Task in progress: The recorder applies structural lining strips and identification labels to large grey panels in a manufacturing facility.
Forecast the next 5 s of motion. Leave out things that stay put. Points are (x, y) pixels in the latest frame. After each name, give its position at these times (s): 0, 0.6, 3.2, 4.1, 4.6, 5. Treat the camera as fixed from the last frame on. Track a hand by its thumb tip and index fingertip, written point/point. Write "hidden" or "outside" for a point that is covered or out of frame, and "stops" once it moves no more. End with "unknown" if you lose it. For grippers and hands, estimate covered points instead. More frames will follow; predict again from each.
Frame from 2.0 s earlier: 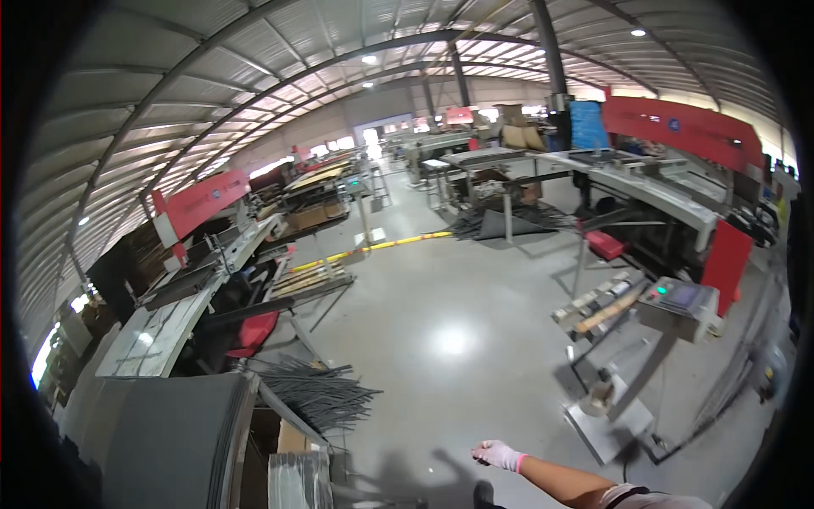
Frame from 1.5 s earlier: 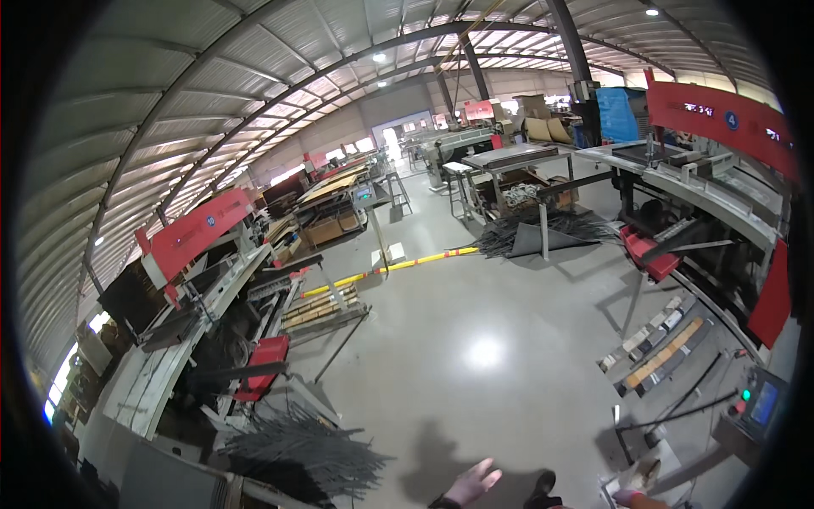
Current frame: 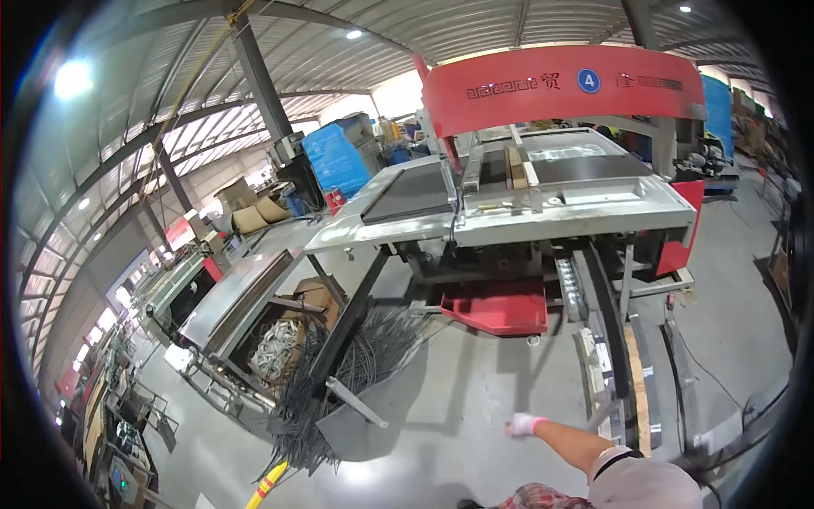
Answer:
long thin dark metal blade: hidden hidden hidden (414, 458) (467, 459) (497, 459)
left hand: outside (348, 462)/(354, 466) (393, 489)/(394, 492) (409, 451)/(409, 450) (482, 479)/(482, 483) (511, 501)/(514, 508)
right hand: (504, 433)/(507, 428) (510, 260)/(518, 257) (442, 299)/(467, 285) outside/(470, 497) outside outside

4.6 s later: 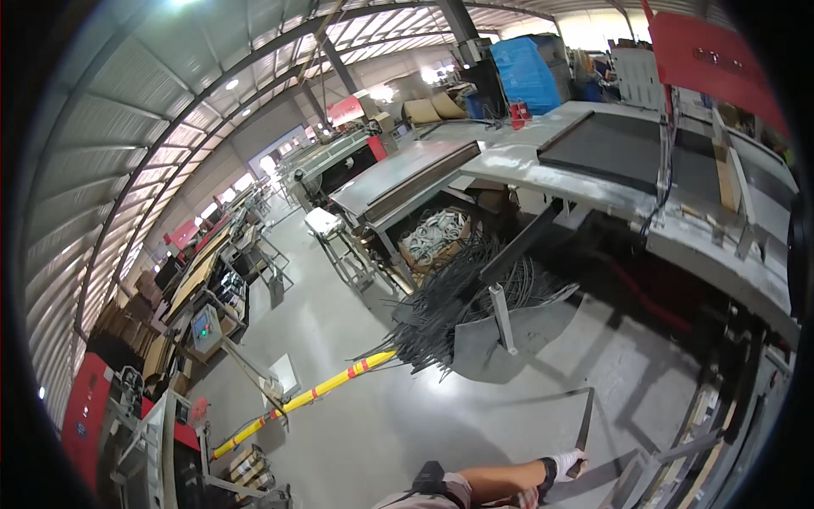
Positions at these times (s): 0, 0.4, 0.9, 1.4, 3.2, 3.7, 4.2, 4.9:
long thin dark metal blade: (585, 426) (606, 439) (606, 452) (759, 416) hidden hidden hidden hidden
left hand: (584, 455)/(583, 458) (587, 491)/(584, 499) (522, 404)/(526, 413) (534, 455)/(528, 450) unknown
right hand: outside/(577, 506) (579, 493)/(576, 498) outside unknown

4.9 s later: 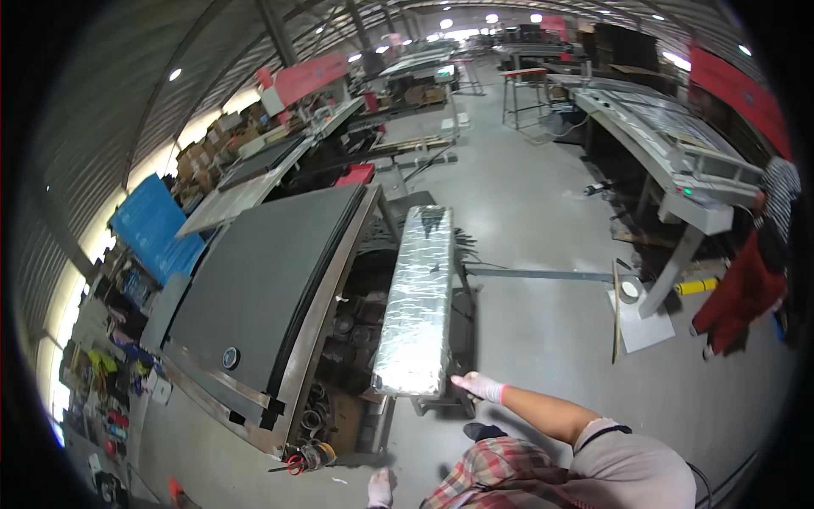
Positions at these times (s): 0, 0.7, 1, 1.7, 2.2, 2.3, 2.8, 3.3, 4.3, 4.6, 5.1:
narrow metal bench with plastic-wrapped top: (417, 300) (487, 293) (520, 283) (398, 241) (398, 241) (398, 241) hidden hidden hidden hidden hidden
knife with brown handle: hidden hidden hidden hidden hidden hidden (223, 454) (316, 259) hidden hidden hidden
thin grey foam offcut: hidden hidden hidden hidden hidden hidden hidden hidden (312, 193) (302, 197) (339, 190)
left hand: (386, 470)/(390, 470) (262, 443)/(260, 441) (261, 450)/(254, 450) (299, 486)/(303, 504) (304, 488)/(308, 494) (294, 485)/(300, 489) (192, 417)/(195, 425) (290, 237)/(297, 243) (339, 195)/(328, 193) (341, 197)/(334, 197) (328, 189)/(316, 187)
right hand: (452, 384)/(459, 389) (564, 336)/(558, 345) (602, 324)/(614, 314) (292, 380)/(291, 381) (278, 384)/(281, 384) (271, 376)/(273, 376) (272, 344)/(265, 345) (338, 238)/(326, 233) (324, 190)/(327, 190) (310, 196)/(312, 196) (350, 186)/(356, 186)

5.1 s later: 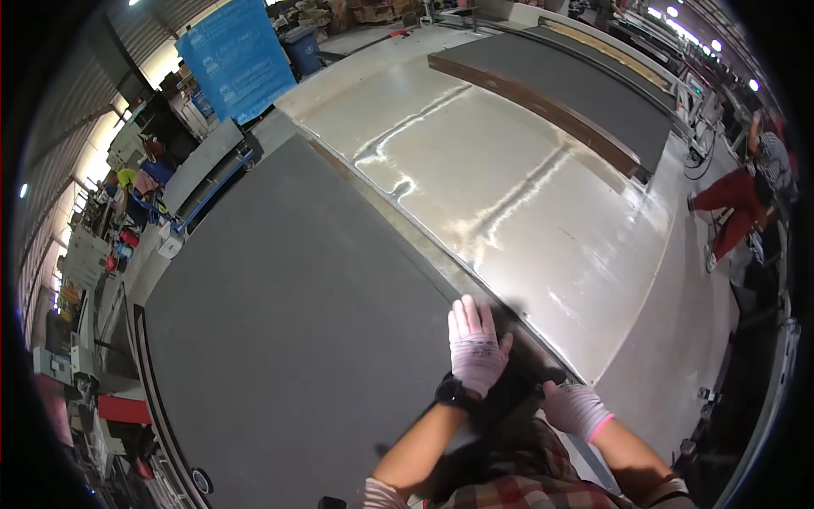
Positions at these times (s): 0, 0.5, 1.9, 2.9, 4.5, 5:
thin grey foam offcut: (524, 356) (543, 390) (512, 346) (614, 392) hidden hidden
bundle of long grey foam strips: hidden hidden (494, 312) (494, 312) (552, 411) (595, 441)
left hand: (505, 329)/(486, 303) (530, 362)/(508, 336) (500, 366)/(479, 337) (498, 371)/(478, 341) (587, 450)/(578, 431) (569, 461)/(566, 452)
right hand: (545, 405)/(553, 401) (553, 422)/(564, 419) (528, 382)/(532, 380) (623, 363)/(611, 372) (584, 442)/(578, 420) (608, 470)/(599, 450)

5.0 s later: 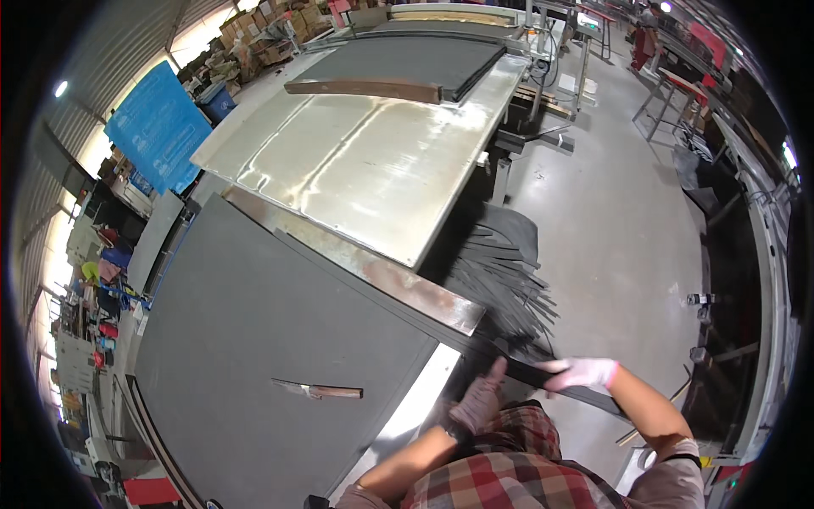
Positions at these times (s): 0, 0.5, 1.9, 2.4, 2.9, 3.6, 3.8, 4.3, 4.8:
bundle of long grey foam strips: (464, 341) (539, 377) outside outside outside outside outside outside outside
long square metal tube: (153, 442) (153, 442) (153, 442) (153, 442) (153, 442) (153, 442) (153, 442) (153, 442) (174, 491)
left hand: (511, 394)/(509, 386) (468, 311)/(487, 310) outside outside outside outside outside outside outside
right hand: (548, 390)/(533, 371) (660, 455)/(649, 433) outside outside outside outside outside outside outside

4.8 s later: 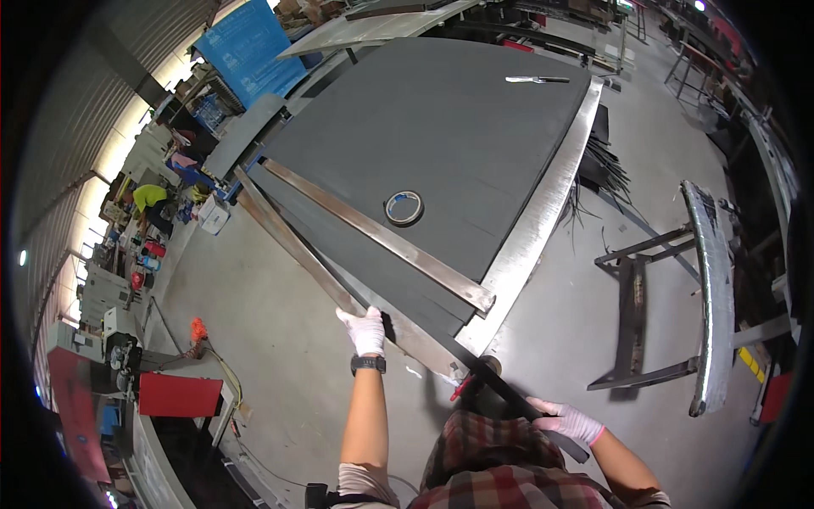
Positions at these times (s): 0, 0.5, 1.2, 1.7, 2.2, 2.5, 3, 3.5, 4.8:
bundle of long grey foam strips: (388, 312) (355, 282) (349, 271) stops
long square metal tube: (295, 249) (335, 284) (294, 234) (339, 283) (345, 285) (375, 308) (453, 368) (474, 236) (538, 51)
left hand: (375, 310)/(338, 311) (470, 382)/(420, 369) (369, 299)/(331, 280) (458, 375)/(419, 362) (446, 380)/(433, 365) (424, 331)/(409, 328) (457, 357)/(459, 353) (444, 341)/(420, 332) (358, 310)/(368, 327)
right hand: (534, 425)/(529, 400) (511, 401)/(503, 378) (481, 383)/(482, 362) (465, 350)/(473, 338) (465, 391)/(481, 375) (524, 428)/(537, 409) (603, 467)/(599, 451) (596, 380)/(606, 349) (545, 61)/(547, 56)

